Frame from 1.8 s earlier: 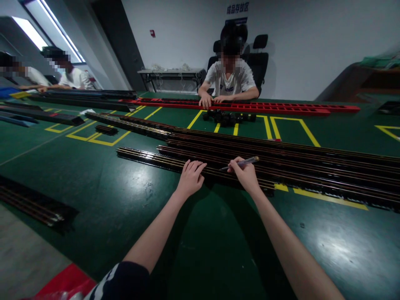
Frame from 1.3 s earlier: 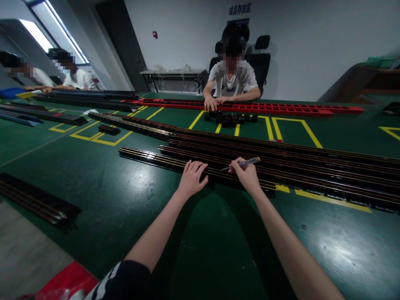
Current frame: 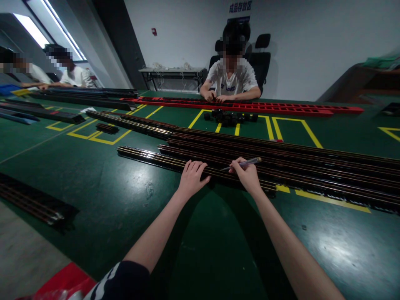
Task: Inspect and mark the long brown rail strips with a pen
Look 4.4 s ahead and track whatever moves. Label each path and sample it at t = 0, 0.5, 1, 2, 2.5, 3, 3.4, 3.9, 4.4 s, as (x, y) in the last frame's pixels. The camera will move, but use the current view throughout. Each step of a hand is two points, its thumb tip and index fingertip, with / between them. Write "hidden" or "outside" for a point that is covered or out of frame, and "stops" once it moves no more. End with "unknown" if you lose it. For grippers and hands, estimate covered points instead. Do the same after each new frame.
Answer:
grey marking pen: (242, 164) (243, 164) (244, 163) (254, 163) (256, 164) (256, 165) (256, 166) (264, 166) (268, 167)
left hand: (208, 175)/(207, 166) (209, 174)/(208, 166) (209, 174)/(208, 165) (208, 174)/(211, 164) (208, 175)/(217, 166) (218, 177)/(218, 168) (230, 181)/(226, 170) stops
right hand: (231, 161)/(230, 168) (232, 160)/(231, 168) (233, 159)/(232, 167) (244, 160)/(242, 167) (247, 161)/(245, 168) (246, 160)/(245, 168) (246, 160)/(245, 170) (252, 161)/(251, 170) (257, 162)/(255, 171)

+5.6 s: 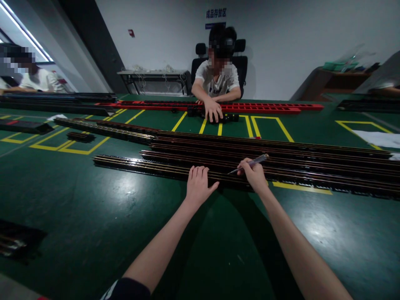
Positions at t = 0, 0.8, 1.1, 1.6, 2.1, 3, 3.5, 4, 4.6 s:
long brown rail strip: (169, 171) (166, 170) (165, 170) (163, 169) stops
left hand: (218, 180)/(208, 170) (211, 179)/(213, 169) (211, 178)/(213, 169) (210, 177)/(213, 168) (208, 178)/(212, 169) (206, 178)/(210, 168) (208, 179)/(213, 168) (214, 179)/(215, 169) (214, 179)/(215, 170)

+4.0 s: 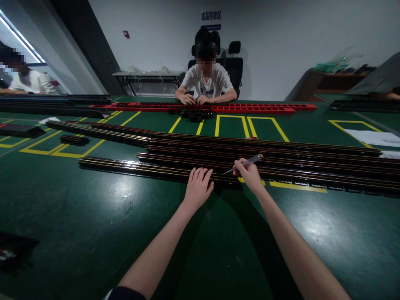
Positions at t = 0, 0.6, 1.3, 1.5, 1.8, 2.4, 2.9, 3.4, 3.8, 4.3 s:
grey marking pen: (244, 165) (244, 164) (248, 164) (250, 165) (253, 165) (255, 164) (256, 164) (256, 164) (257, 164) (259, 164)
right hand: (233, 160)/(235, 168) (229, 163)/(232, 169) (234, 163)/(237, 169) (236, 163)/(239, 170) (238, 164)/(242, 169) (242, 163)/(245, 170) (241, 163)/(245, 169) (241, 163)/(245, 169) (241, 163)/(246, 169) (244, 163)/(248, 169)

